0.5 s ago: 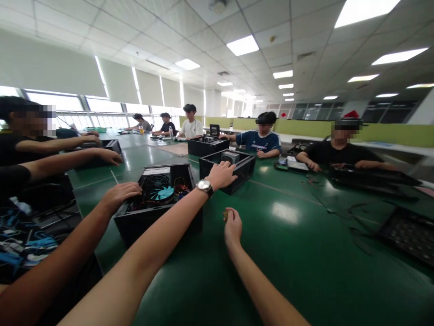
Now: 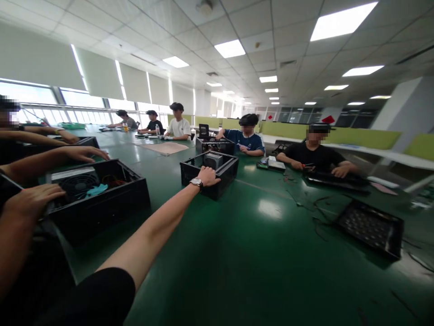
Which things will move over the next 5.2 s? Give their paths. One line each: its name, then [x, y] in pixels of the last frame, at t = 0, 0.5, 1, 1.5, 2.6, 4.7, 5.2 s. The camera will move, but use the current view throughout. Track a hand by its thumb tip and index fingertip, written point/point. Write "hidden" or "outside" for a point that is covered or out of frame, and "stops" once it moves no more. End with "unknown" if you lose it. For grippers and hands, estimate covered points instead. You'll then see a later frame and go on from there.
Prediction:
black computer case with blue-centred fan: [209, 172] [227, 302] [233, 296] [231, 284] [212, 239] [104, 192] [104, 192]
large black computer case with drive bays: [214, 146] [214, 146] [214, 146] [214, 146] [214, 146] [229, 168] [235, 171]
small dark memory stick: [226, 229] [302, 286] hidden hidden hidden hidden hidden
left hand: [223, 182]/[217, 178] [231, 281]/[242, 251] [195, 261]/[218, 234] [195, 263]/[215, 233] [182, 272]/[189, 247] [234, 169]/[231, 165] [264, 270]/[273, 233]

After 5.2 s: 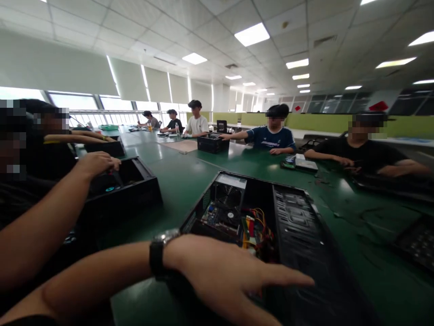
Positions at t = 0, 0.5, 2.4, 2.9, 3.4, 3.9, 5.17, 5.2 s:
large black computer case with drive bays: [261, 235] [252, 295] [194, 189] [119, 200] stops
black computer case with yellow-centred fan: [213, 143] [213, 143] [213, 143] [213, 143] [213, 143] [213, 143] [237, 289] [240, 289]
small dark memory stick: hidden hidden hidden hidden hidden [275, 290] [258, 275] [257, 275]
left hand: outside/[307, 269] [219, 251]/[237, 229] [186, 226]/[193, 202] [242, 280]/[251, 274] [241, 286]/[247, 280] [240, 290]/[248, 285] [201, 299]/[224, 273] [200, 294]/[225, 266]

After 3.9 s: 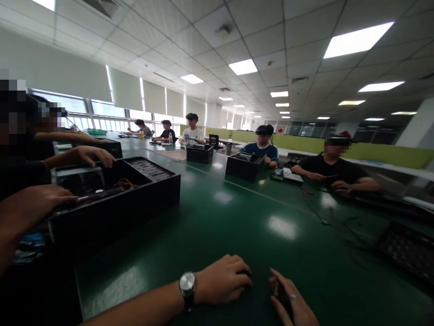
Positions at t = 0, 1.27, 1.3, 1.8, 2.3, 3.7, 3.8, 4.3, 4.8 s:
black computer case with yellow-centred fan: [245, 167] [200, 294] [207, 297] [226, 322] outside [158, 254] [153, 227] [113, 180] [113, 180]
small dark memory stick: [279, 293] [268, 269] [267, 268] hidden hidden hidden hidden hidden [270, 296]
left hand: [244, 295]/[252, 289] [214, 293]/[236, 267] [210, 291]/[234, 262] [195, 283]/[224, 249] [210, 265]/[225, 237] [169, 313]/[163, 285] [166, 260]/[166, 245] [199, 259]/[207, 247] [218, 273]/[228, 265]

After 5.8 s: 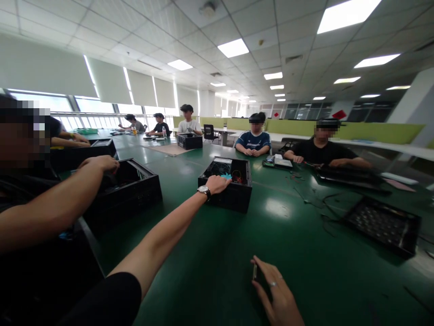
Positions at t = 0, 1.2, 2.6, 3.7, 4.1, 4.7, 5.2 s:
black computer case with turquoise fan: [227, 184] [221, 262] [200, 251] [115, 190] stops
small dark memory stick: [255, 271] hidden hidden [264, 261] [254, 261] [254, 266] [254, 268]
left hand: [231, 186]/[227, 185] [199, 249]/[226, 227] [193, 301]/[193, 282] [235, 247]/[245, 243] [229, 255]/[237, 252] stops
right hand: [257, 282]/[255, 258] [225, 237]/[228, 229] [286, 264]/[292, 263] [258, 260]/[261, 256] [247, 261]/[246, 253] [248, 263]/[244, 252] [249, 266]/[244, 251]

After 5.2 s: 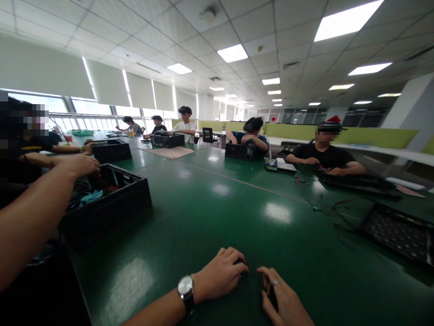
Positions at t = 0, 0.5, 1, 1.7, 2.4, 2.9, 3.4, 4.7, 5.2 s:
black computer case with blue-centred fan: [243, 150] [243, 150] [243, 150] [243, 150] [238, 188] [235, 315] outside [200, 289] [103, 202]
small dark memory stick: [270, 292] [269, 293] [268, 291] [272, 286] [280, 279] [290, 269] hidden hidden hidden
left hand: [241, 277]/[248, 272] [242, 278]/[249, 273] [241, 277]/[249, 271] [241, 277]/[248, 273] [242, 182]/[236, 182] [250, 278]/[248, 247] [217, 280]/[238, 244] outside/[203, 322] [221, 311]/[250, 298]
right hand: [263, 290]/[255, 269] [262, 290]/[254, 271] [264, 289]/[256, 271] [266, 282]/[266, 261] unknown

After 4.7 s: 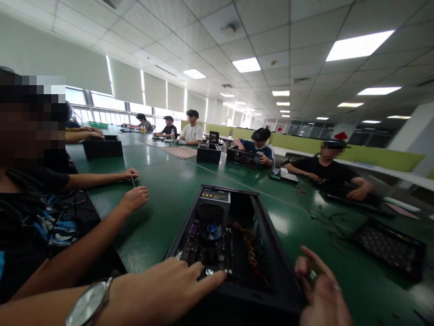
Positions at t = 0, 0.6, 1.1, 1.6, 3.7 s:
black computer case with blue-centred fan: [227, 249] [144, 188] stops
large black computer case with drive bays: [244, 158] [244, 158] [244, 158] [244, 158] [283, 271]
left hand: [191, 285]/[227, 273] [237, 272]/[260, 263] [231, 254]/[243, 249] [229, 252]/[237, 250] outside/[302, 317]
right hand: [305, 261]/[291, 243] [227, 196]/[229, 193] [255, 261]/[250, 249] [254, 261]/[248, 249] [319, 306]/[306, 259]

